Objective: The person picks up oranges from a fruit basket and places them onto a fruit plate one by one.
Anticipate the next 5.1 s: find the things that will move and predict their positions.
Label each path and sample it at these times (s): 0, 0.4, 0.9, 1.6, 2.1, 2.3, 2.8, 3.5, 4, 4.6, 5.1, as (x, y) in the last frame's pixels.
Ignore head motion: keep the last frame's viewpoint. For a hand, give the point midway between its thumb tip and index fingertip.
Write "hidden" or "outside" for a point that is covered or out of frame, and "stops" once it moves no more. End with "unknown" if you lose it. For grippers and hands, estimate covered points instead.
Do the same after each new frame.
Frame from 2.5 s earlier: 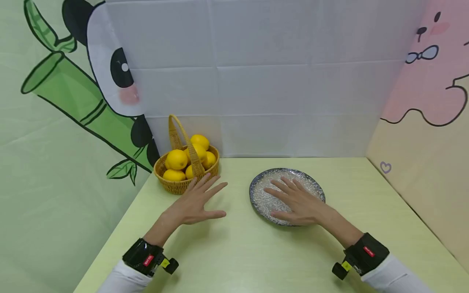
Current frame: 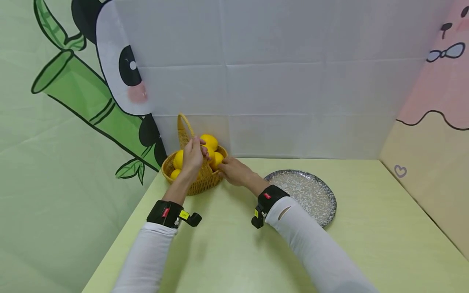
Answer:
wicker basket with handle: (195, 172) (201, 172) (214, 174) (219, 185) (220, 192) stops
yellow orange: (209, 143) (217, 146) (233, 153) (243, 171) (245, 182) stops
yellow orange: (207, 153) (211, 156) (219, 163) (220, 177) (220, 185) stops
yellow orange: (181, 160) (184, 160) (204, 160) (206, 169) (209, 172) stops
left hand: (195, 140) (195, 144) (194, 151) (183, 162) (179, 165) stops
right hand: (213, 171) (216, 177) (218, 186) (217, 205) (207, 212) (206, 213) (218, 201) (237, 182) (235, 180) stops

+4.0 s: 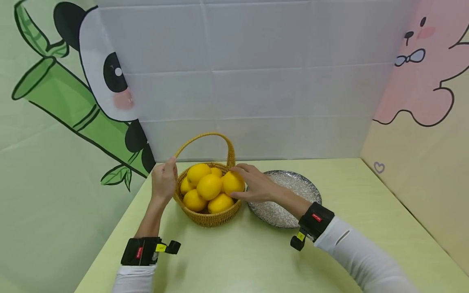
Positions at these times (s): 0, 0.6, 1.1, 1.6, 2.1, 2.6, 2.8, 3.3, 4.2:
yellow orange: (233, 184) (231, 184) (231, 184) (237, 180) (255, 173) (273, 170) (277, 170) (280, 170) (277, 173)
right hand: (224, 181) (221, 182) (221, 182) (227, 179) (244, 173) (263, 171) stops

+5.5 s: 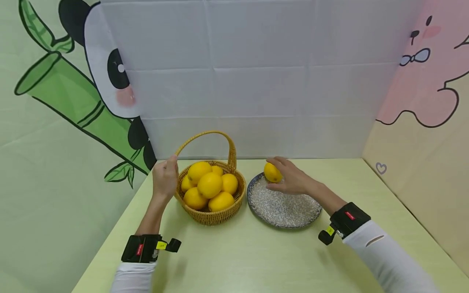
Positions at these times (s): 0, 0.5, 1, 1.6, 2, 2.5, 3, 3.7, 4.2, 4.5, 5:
yellow orange: (210, 185) (210, 185) (210, 185) (209, 185) (208, 184) (207, 184) (208, 184) (221, 183) (238, 185) (251, 183) (272, 179)
right hand: (260, 173) (248, 182) (218, 184) (198, 183) (195, 182) (196, 184) (197, 182) (210, 181) (226, 184) (240, 183) (260, 179)

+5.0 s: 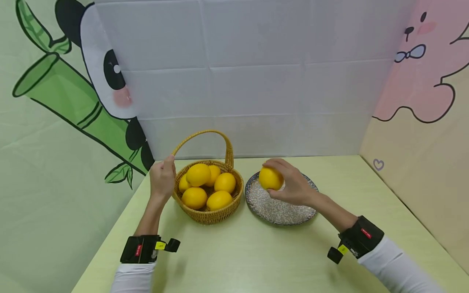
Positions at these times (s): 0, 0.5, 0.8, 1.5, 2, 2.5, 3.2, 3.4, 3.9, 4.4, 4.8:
yellow orange: (270, 178) (284, 170) (291, 167) (293, 168) (293, 170) stops
right hand: (259, 179) (272, 171) (278, 168) (282, 168) (282, 170) (281, 171) (280, 172) (280, 172) (279, 171) (277, 169) (271, 171)

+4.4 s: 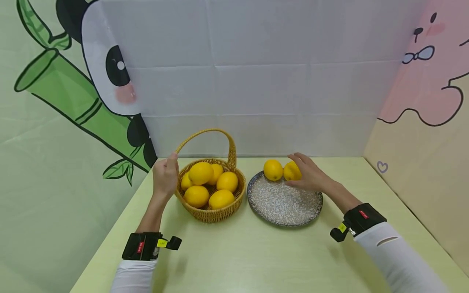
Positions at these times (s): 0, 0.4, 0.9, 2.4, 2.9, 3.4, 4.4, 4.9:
right hand: (280, 170) (274, 172) (250, 179) (195, 176) (186, 172) (184, 171) (187, 171) (192, 171)

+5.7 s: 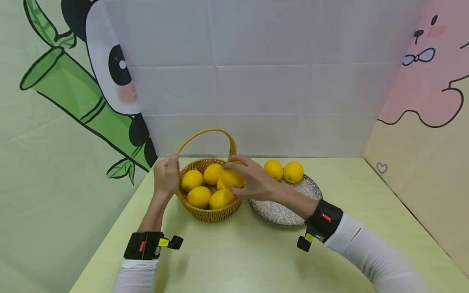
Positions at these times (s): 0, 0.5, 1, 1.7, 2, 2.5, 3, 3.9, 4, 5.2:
yellow orange: (232, 177) (255, 170) (262, 171) (259, 180) (259, 182) (259, 183) (259, 181) stops
right hand: (221, 178) (244, 176) (252, 176) (249, 184) (249, 185) (248, 186) (249, 183) (243, 170) (243, 171) (205, 190)

